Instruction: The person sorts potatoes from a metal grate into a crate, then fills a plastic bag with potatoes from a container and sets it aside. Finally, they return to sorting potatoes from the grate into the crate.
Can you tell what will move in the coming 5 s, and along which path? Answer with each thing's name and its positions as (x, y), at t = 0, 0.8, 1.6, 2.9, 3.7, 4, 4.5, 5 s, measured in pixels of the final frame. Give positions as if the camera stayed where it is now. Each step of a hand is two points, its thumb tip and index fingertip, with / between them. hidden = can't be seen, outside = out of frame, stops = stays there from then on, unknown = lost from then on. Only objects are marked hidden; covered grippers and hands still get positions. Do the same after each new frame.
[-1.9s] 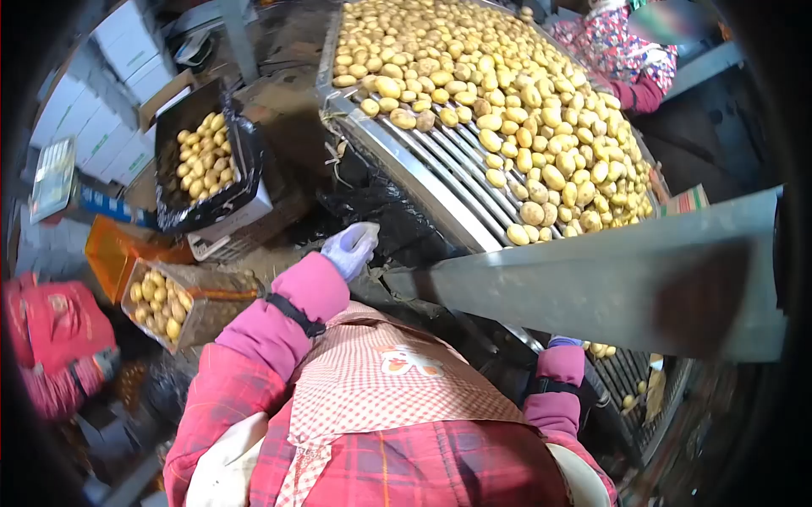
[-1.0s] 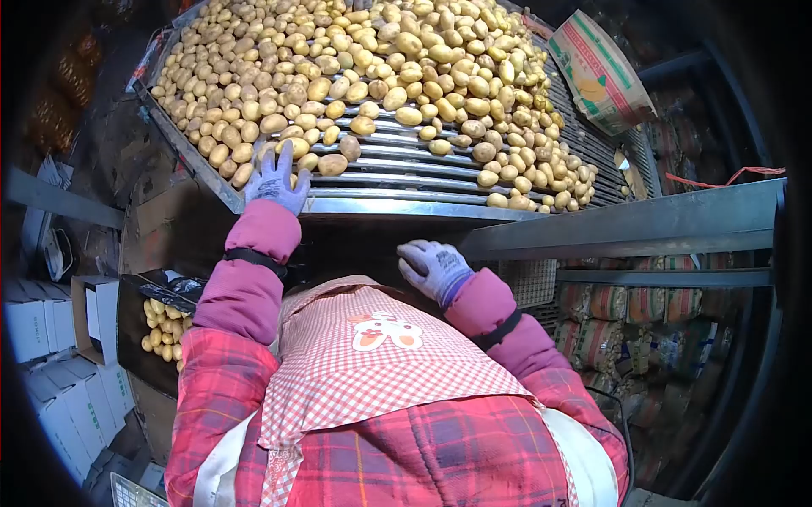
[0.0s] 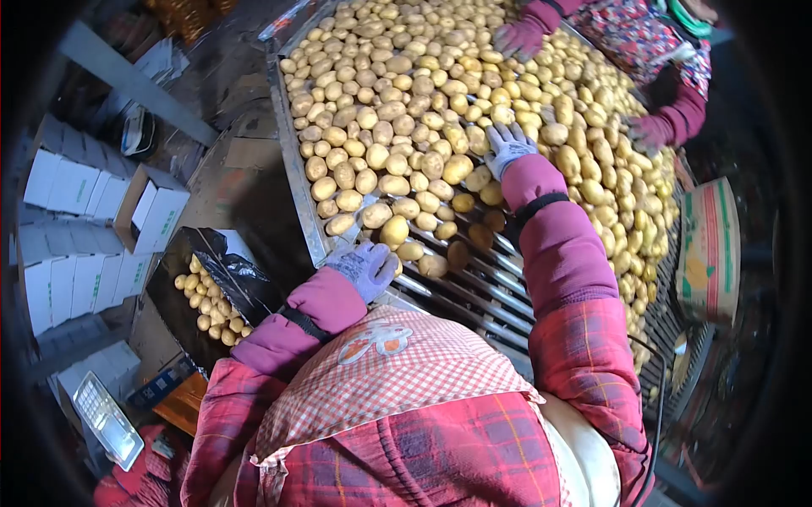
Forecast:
handful of yellow potatoes: (395, 231) (411, 253) (354, 283) (344, 248) (346, 248) (348, 246) (348, 243) (254, 329)
left hand: (391, 272)/(386, 259) (408, 227)/(428, 235) (357, 248)/(378, 247) (317, 215)/(353, 210) (312, 213)/(358, 205) (314, 214)/(360, 205) (312, 214)/(360, 209) (225, 307)/(260, 297)
right hand: (489, 155)/(489, 127) (452, 166)/(455, 144) (457, 241)/(459, 219) (392, 267)/(396, 250) (337, 120)/(336, 102) (340, 129)/(343, 119) (357, 162)/(350, 148) (246, 342)/(213, 317)

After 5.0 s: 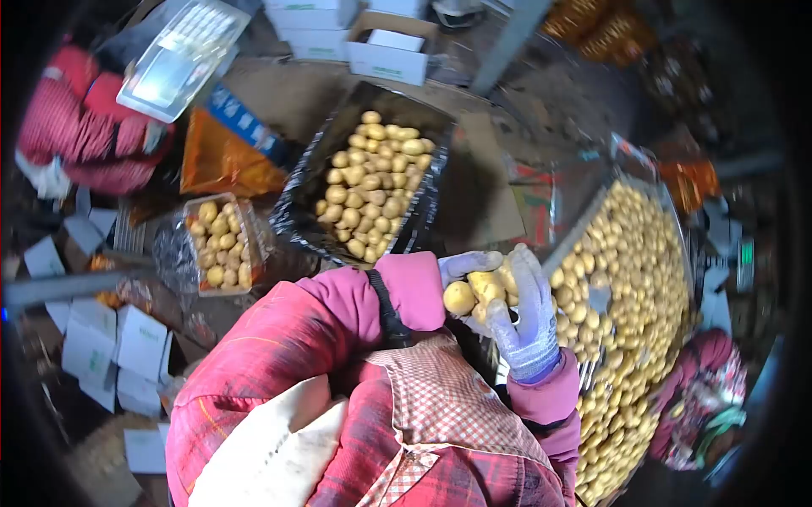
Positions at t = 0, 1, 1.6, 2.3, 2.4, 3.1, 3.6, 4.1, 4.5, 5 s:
left hand: (498, 254)/(520, 289) (206, 275)/(214, 272) (215, 353)/(225, 352) (186, 382)/(195, 381) (182, 376)/(191, 375) (183, 323)/(190, 322) (195, 265)/(187, 247) (219, 209)/(214, 193) (215, 222)/(213, 208) (215, 225)/(213, 206)
right hand: (496, 303)/(517, 263) (510, 301)/(524, 282) (518, 303)/(542, 289) (416, 307)/(427, 292) (335, 316)/(339, 301) (270, 264)/(280, 261) (253, 206)/(247, 217) (245, 203)/(249, 209) (239, 215)/(247, 211) (226, 216)/(229, 221)

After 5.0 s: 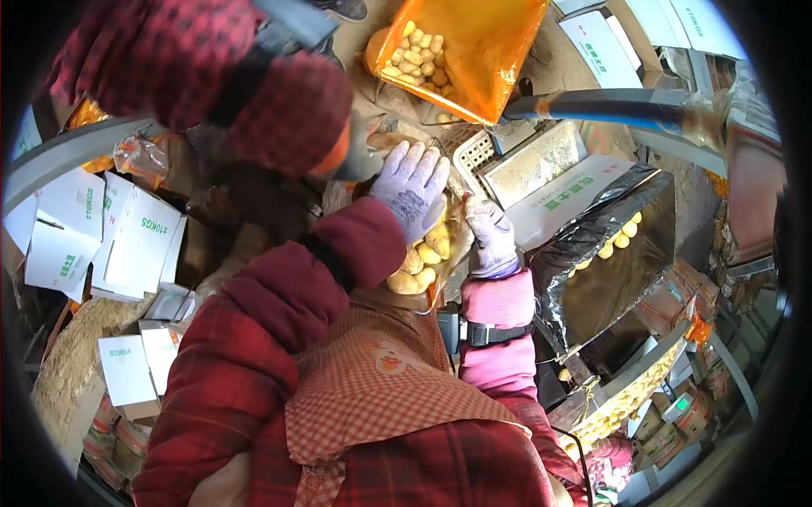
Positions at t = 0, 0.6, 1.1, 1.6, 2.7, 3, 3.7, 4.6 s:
clear orange-striped bag of potatoes: (419, 243) (389, 237) (394, 225) (404, 207) (397, 210) (386, 220) (377, 185) (265, 22)
metal wire bag stand: (419, 228) (419, 228) (419, 228) (419, 228) (419, 228) (419, 228) (397, 267) (315, 207)
left hand: (440, 201)/(446, 161) (317, 252)/(305, 225) (343, 281)/(340, 272) (317, 247)/(315, 235) (305, 240)/(318, 235) (334, 284)/(335, 272) (339, 249)/(344, 256) (240, 181)/(241, 183)
right hand: (471, 204)/(470, 213) (477, 260)/(485, 249) (432, 301)/(436, 303) (492, 286)/(478, 280) (451, 269)/(455, 281) (426, 279)/(448, 288) (436, 250)/(435, 258) (361, 94)/(362, 73)

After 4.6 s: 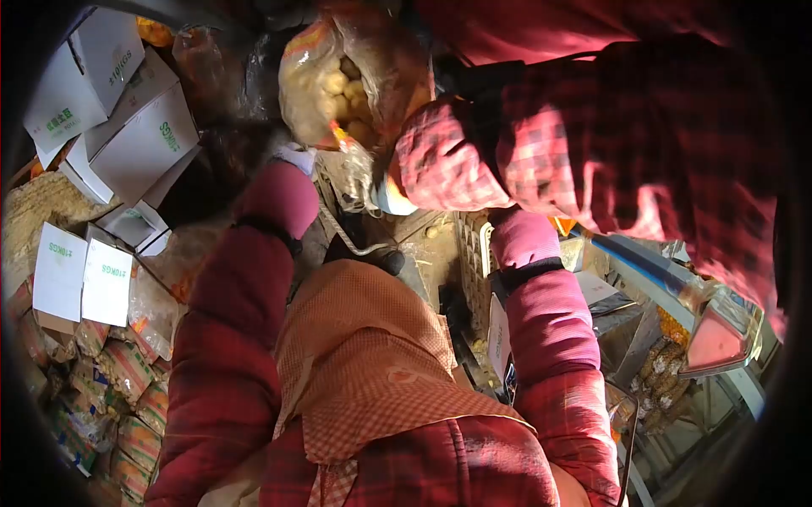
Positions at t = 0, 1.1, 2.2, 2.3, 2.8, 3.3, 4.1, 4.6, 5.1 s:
metal wire bag stand: (368, 215) (445, 250) (425, 224) (442, 220) (455, 200) stops
left hand: (312, 151)/(306, 152) (399, 294)/(391, 289) (282, 429)/(285, 422) (282, 430)/(285, 423) (182, 343)/(174, 337) (147, 237)/(149, 239) (137, 227)/(138, 232) (138, 232)/(141, 231) (148, 227)/(150, 228)
right hand: (484, 152)/(491, 135) (467, 366)/(467, 360) (409, 306)/(418, 297) (420, 301)/(431, 294) (447, 338)/(459, 320) (287, 219)/(300, 206) (239, 173)/(242, 171) (258, 178)/(256, 170) (276, 173)/(271, 172)

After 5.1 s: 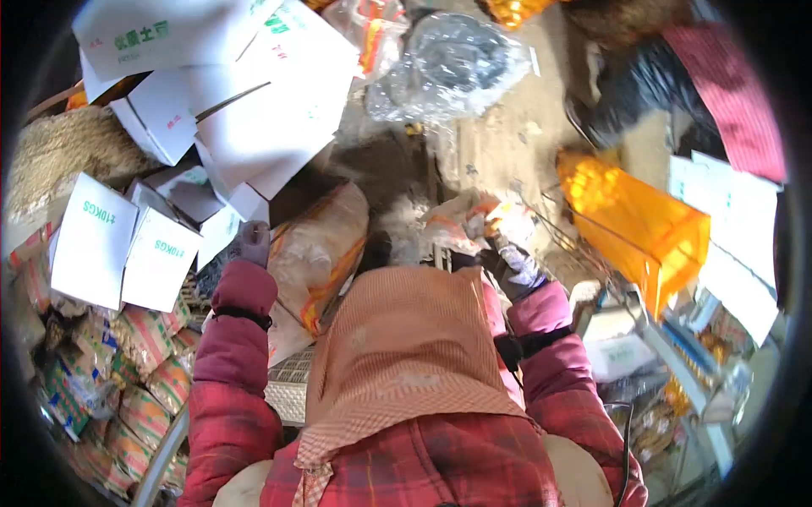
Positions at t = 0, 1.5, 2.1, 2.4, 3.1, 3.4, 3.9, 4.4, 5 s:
empty clear orange-striped plastic bag: (476, 222) (619, 445) (614, 498) (598, 504) outside outside hidden outside outside
left hand: (264, 222)/(261, 221) (612, 453)/(618, 436) (573, 475)/(599, 476) (560, 487)/(584, 488) (602, 501)/(633, 471) unknown
right hand: (510, 235)/(492, 225) (619, 409)/(616, 391) (618, 481)/(620, 463) (629, 474)/(629, 470) outside (612, 422)/(596, 405) outside (578, 435)/(561, 425) (624, 476)/(615, 482)

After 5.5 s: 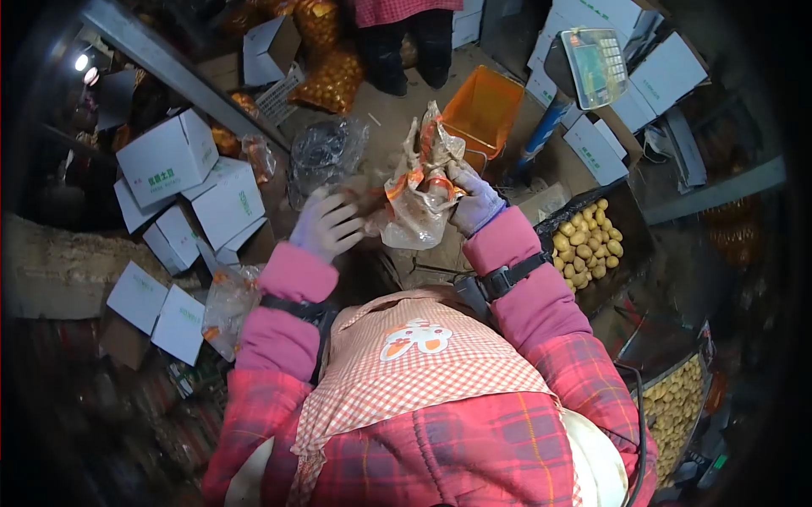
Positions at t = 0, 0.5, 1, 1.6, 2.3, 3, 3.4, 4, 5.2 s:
empty clear orange-striped plastic bag: (421, 188) (443, 196) (427, 170) (424, 242) (445, 268) (411, 198) (431, 252) (427, 235) (421, 203)
left hand: (316, 203)/(345, 195) (378, 200)/(390, 200) (363, 156)/(368, 152) (355, 246)/(357, 240) (435, 286)/(426, 285) (309, 206)/(300, 194) (381, 293)/(366, 268) (376, 235)/(370, 225) (362, 178)/(360, 184)
right hand: (452, 166)/(436, 150) (512, 178)/(501, 170) (519, 185)/(525, 180) (488, 215)/(494, 206) (462, 289)/(467, 279) (508, 166)/(507, 163) (488, 240)/(482, 230) (478, 201)/(477, 192) (477, 198)/(488, 208)

